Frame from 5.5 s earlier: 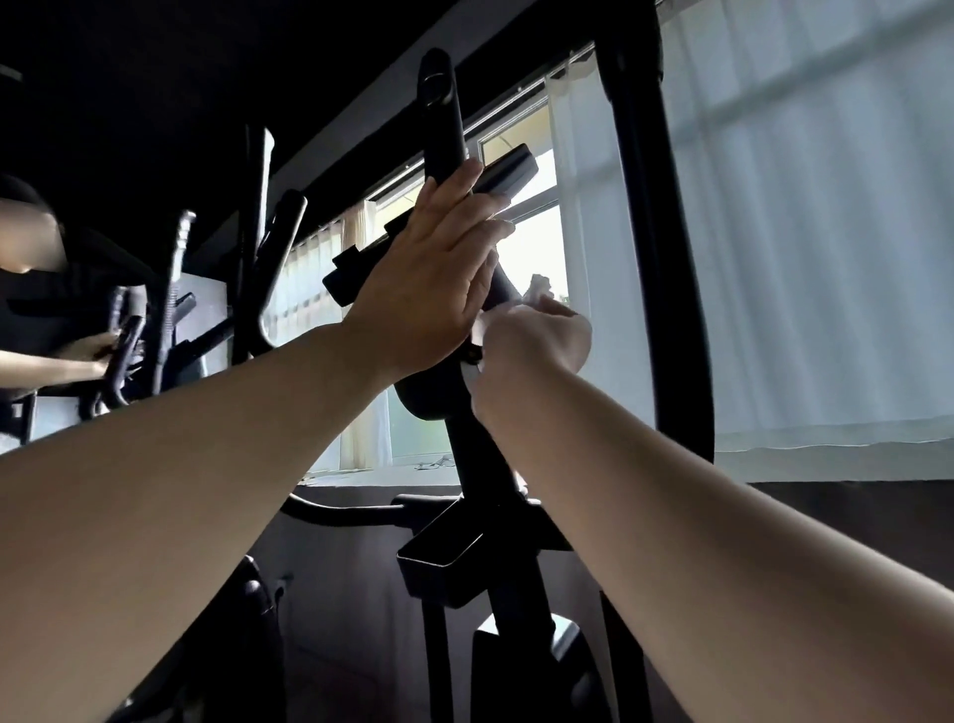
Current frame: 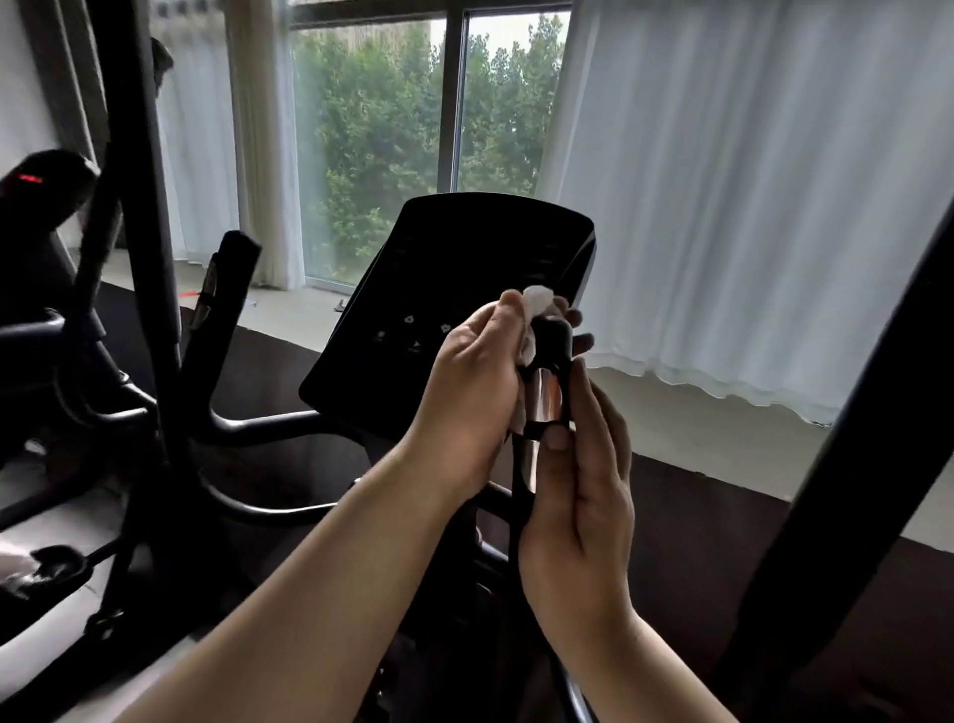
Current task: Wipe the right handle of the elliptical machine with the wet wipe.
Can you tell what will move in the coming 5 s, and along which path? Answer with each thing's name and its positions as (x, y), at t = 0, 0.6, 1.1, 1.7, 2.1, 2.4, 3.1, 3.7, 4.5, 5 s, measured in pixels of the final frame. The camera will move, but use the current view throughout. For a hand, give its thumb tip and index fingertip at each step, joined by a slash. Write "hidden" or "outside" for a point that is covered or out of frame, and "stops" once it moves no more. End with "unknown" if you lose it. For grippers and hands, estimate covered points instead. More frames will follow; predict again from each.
white wet wipe: hidden (519, 371) (585, 352) (540, 499) (500, 607) (509, 592) (503, 565) (502, 573) (514, 568) (500, 590)

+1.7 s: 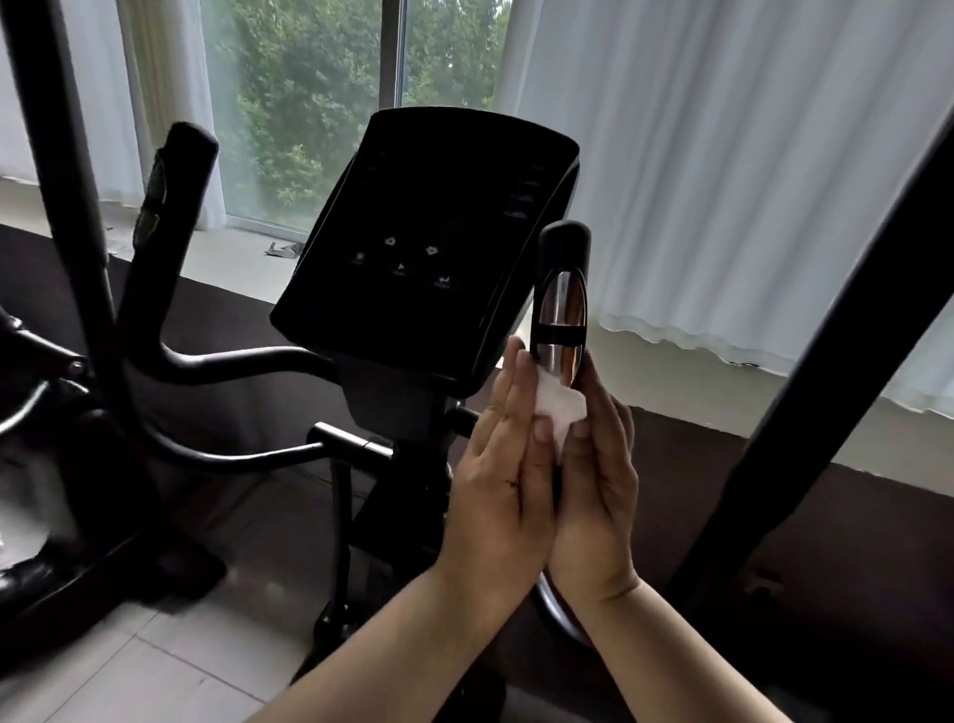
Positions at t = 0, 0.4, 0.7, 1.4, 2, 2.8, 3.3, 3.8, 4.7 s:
white wet wipe: (558, 405) (514, 511) (506, 505) (497, 483) (498, 489) (507, 485) (498, 503) (497, 498) (495, 494)
left hand: (536, 414)/(515, 349) (506, 524)/(520, 471) (498, 510)/(517, 498) (505, 497)/(519, 497) (510, 494)/(527, 493) (496, 496)/(506, 485) (496, 508)/(512, 515) (498, 500)/(516, 515) (500, 499)/(516, 509)
right hand: (580, 413)/(578, 361) (576, 429)/(584, 369) (574, 423)/(577, 362) (565, 437)/(574, 381) (578, 451)/(523, 438) (558, 463)/(506, 473) (571, 459)/(500, 493) (579, 465)/(495, 469) (571, 466)/(505, 484)

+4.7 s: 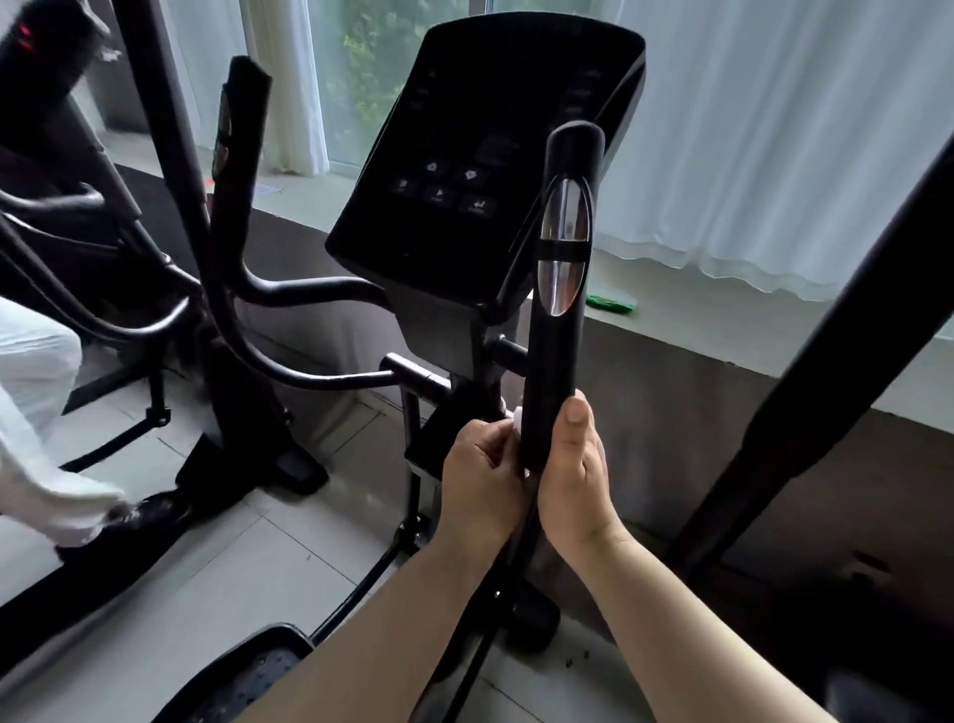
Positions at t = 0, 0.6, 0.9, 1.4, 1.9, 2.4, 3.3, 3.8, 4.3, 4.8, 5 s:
white wet wipe: (517, 420) (520, 417) (526, 412) (542, 394) (554, 361) (532, 348) (514, 430) (540, 431) (514, 326) (540, 301) (548, 290)
left hand: (521, 425)/(536, 436) (526, 426)/(535, 439) (526, 418)/(535, 427) (531, 404)/(534, 409) (535, 367)/(539, 367) (528, 366)/(525, 361) (521, 448)/(523, 454) (523, 408)/(525, 409) (530, 368)/(537, 334) (525, 305)/(520, 266) (539, 301)/(526, 248)
right hand: (577, 392)/(522, 409) (575, 392)/(523, 404) (567, 389)/(520, 390) (522, 366)/(513, 384) (530, 392)/(521, 381) (526, 401)/(515, 396) (570, 427)/(540, 424) (579, 381)/(547, 363) (569, 368)/(581, 332) (570, 316)/(590, 254) (574, 322)/(593, 258)

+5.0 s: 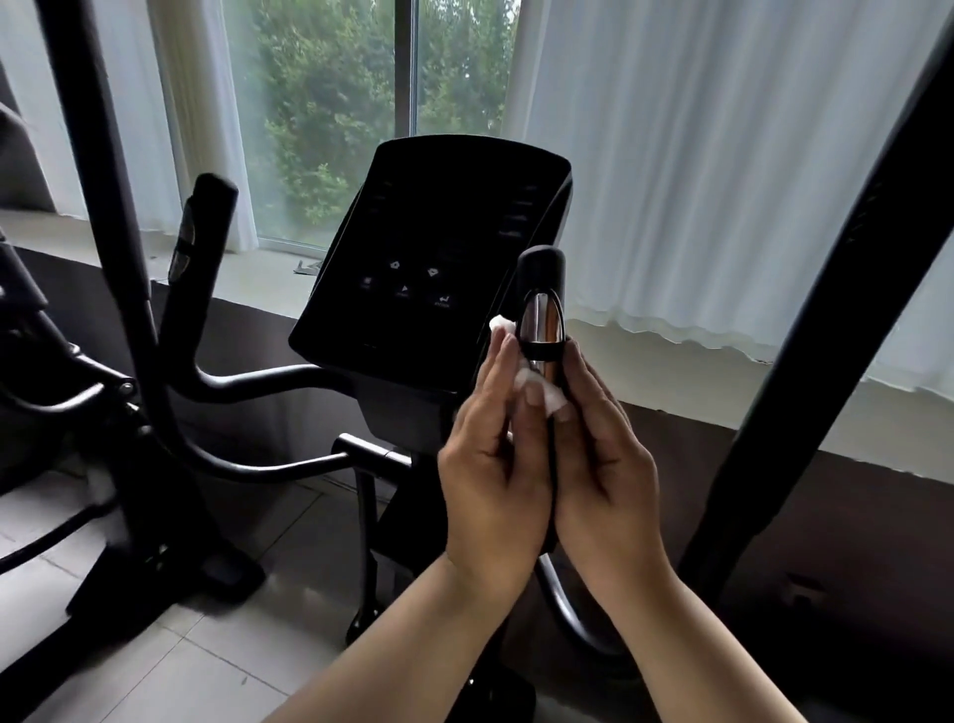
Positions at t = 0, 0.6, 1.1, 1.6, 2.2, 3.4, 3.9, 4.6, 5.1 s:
white wet wipe: (529, 383) (521, 316) (506, 510) (525, 524) (514, 516) (504, 479) (443, 479) (266, 409) (178, 416)
left hand: (523, 394)/(506, 346) (497, 317)/(508, 289) (510, 504)/(528, 480) (515, 510)/(527, 478) (503, 510)/(514, 501) (503, 488)/(492, 506) (441, 498)/(441, 501) (241, 397)/(246, 402) (160, 354)/(178, 363)
right hand: (555, 410)/(565, 352) (573, 397)/(569, 344) (541, 440)/(568, 381) (543, 455)/(578, 410) (545, 497)/(516, 495) (546, 478)/(556, 471) (458, 503)/(502, 510) (278, 407)/(286, 411) (165, 396)/(207, 403)

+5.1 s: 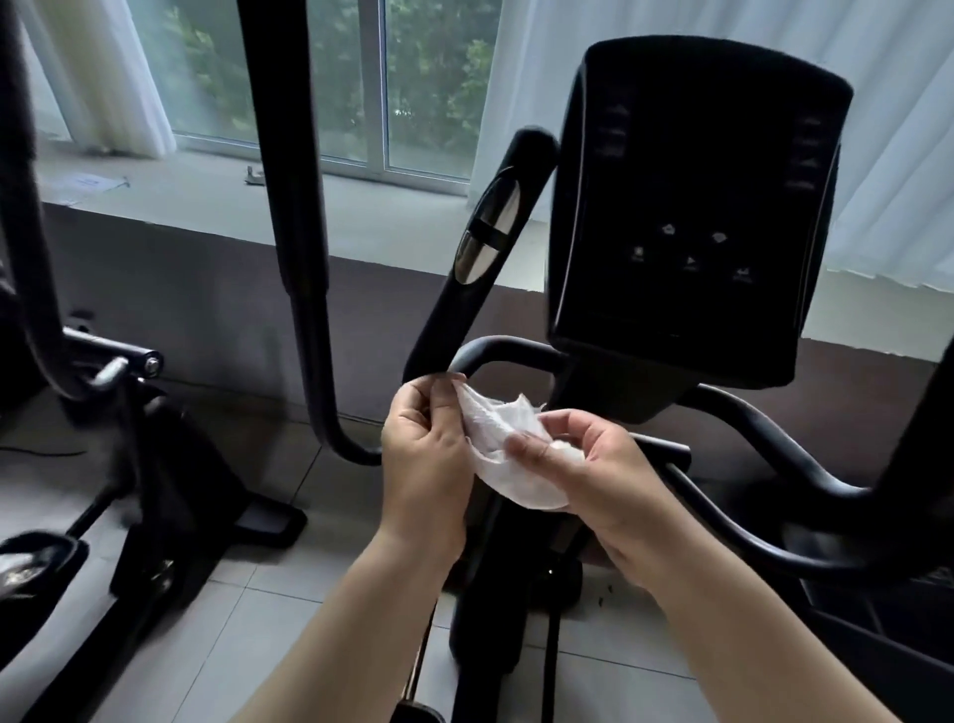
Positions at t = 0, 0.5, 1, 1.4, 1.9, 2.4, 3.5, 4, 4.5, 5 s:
white wet wipe: (510, 449) (506, 433) (490, 494) (536, 352) (542, 234) (567, 167) (525, 112) (452, 236) (466, 168) (483, 137)
left hand: (445, 373)/(465, 380) (476, 453)/(424, 393) (433, 398)/(426, 380) (430, 341)/(435, 303) (459, 301)/(445, 254) (459, 302)/(438, 253) (461, 288)/(448, 243) (448, 306)/(446, 309) (445, 303)/(440, 262) (442, 304)/(441, 261)
right hand: (509, 433)/(515, 424) (572, 381)/(565, 384) (484, 513)/(483, 430) (594, 315)/(574, 326) (548, 245)/(523, 235) (534, 226)/(511, 213) (544, 198)/(520, 158) (477, 305)/(444, 284) (499, 261)/(467, 228) (505, 241)/(478, 211)

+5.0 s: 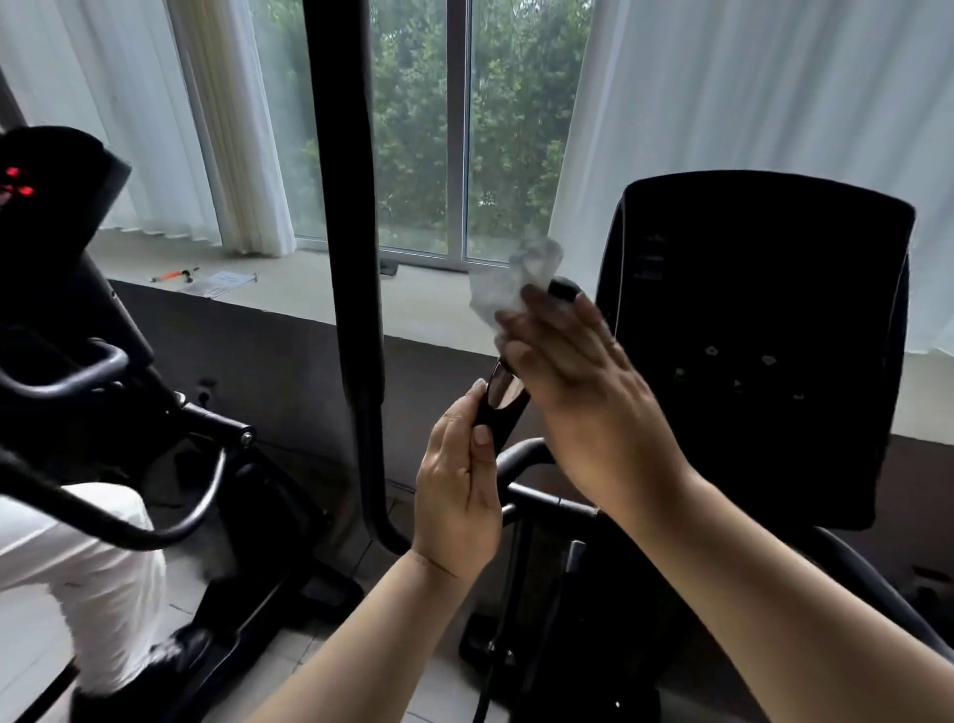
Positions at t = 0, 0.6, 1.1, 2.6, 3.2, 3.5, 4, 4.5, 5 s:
white wet wipe: (513, 286) (502, 304) (537, 255) (536, 281) (569, 318) (557, 364) (577, 337) (544, 399) (529, 434)
left hand: (476, 424)/(479, 381) (494, 400)/(493, 353) (510, 374)/(499, 329) (527, 345)/(524, 299) (515, 367)/(505, 323) (507, 378)/(498, 332) (506, 381)/(491, 338) (501, 385)/(491, 342) (496, 402)/(483, 355)
right hand: (531, 374)/(509, 345) (514, 395)/(494, 361) (584, 350)/(555, 294) (564, 300)/(553, 266) (573, 342)/(557, 320) (551, 386)/(533, 364) (560, 356)/(575, 347) (551, 382)/(551, 346) (543, 426)/(534, 386)

